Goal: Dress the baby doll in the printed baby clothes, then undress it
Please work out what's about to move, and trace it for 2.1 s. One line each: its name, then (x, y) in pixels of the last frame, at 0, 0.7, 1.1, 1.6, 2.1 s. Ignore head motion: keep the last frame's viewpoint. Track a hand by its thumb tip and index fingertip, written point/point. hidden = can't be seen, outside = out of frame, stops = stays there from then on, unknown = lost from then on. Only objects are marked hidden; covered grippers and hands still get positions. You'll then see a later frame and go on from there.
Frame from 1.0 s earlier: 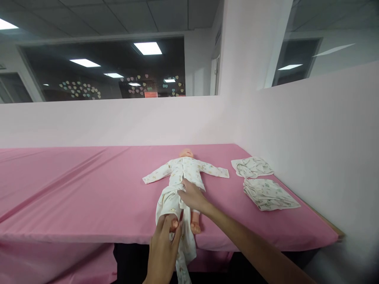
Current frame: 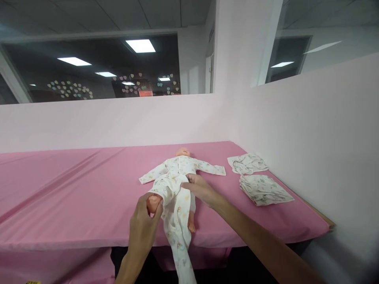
white printed baby pants: (175, 209) (177, 208) (180, 209) (187, 202) (192, 205)
left hand: (159, 203)/(154, 196) (166, 222)/(165, 223) (162, 219)/(158, 220) (174, 211)/(165, 220) (193, 185)/(186, 185)

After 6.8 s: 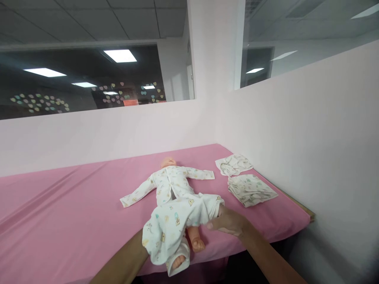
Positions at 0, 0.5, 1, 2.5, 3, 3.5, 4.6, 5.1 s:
white printed baby pants: (175, 222) (180, 222) (185, 221) (178, 255) (201, 246) (199, 242) (197, 238) (199, 236)

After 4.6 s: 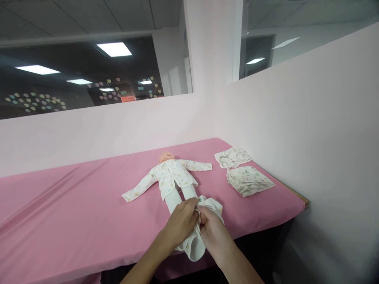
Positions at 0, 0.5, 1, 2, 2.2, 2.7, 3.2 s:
white printed baby pants: (197, 225) (199, 223) (194, 226) (192, 226) (192, 225) (187, 221) (188, 217)
left hand: (193, 211)/(198, 213) (200, 213)/(203, 210) (193, 211)/(199, 213) (193, 206)/(193, 211) (194, 210)/(196, 202) (179, 210)/(182, 198) (171, 198)/(174, 198)

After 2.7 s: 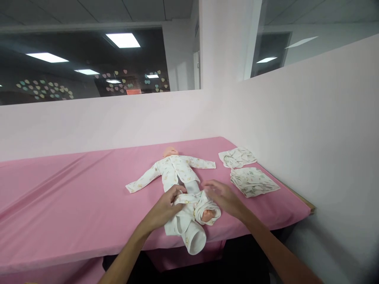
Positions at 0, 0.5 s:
left hand: (183, 205)/(187, 194) (175, 193)/(178, 193)
right hand: (211, 189)/(207, 186) (194, 184)/(196, 188)

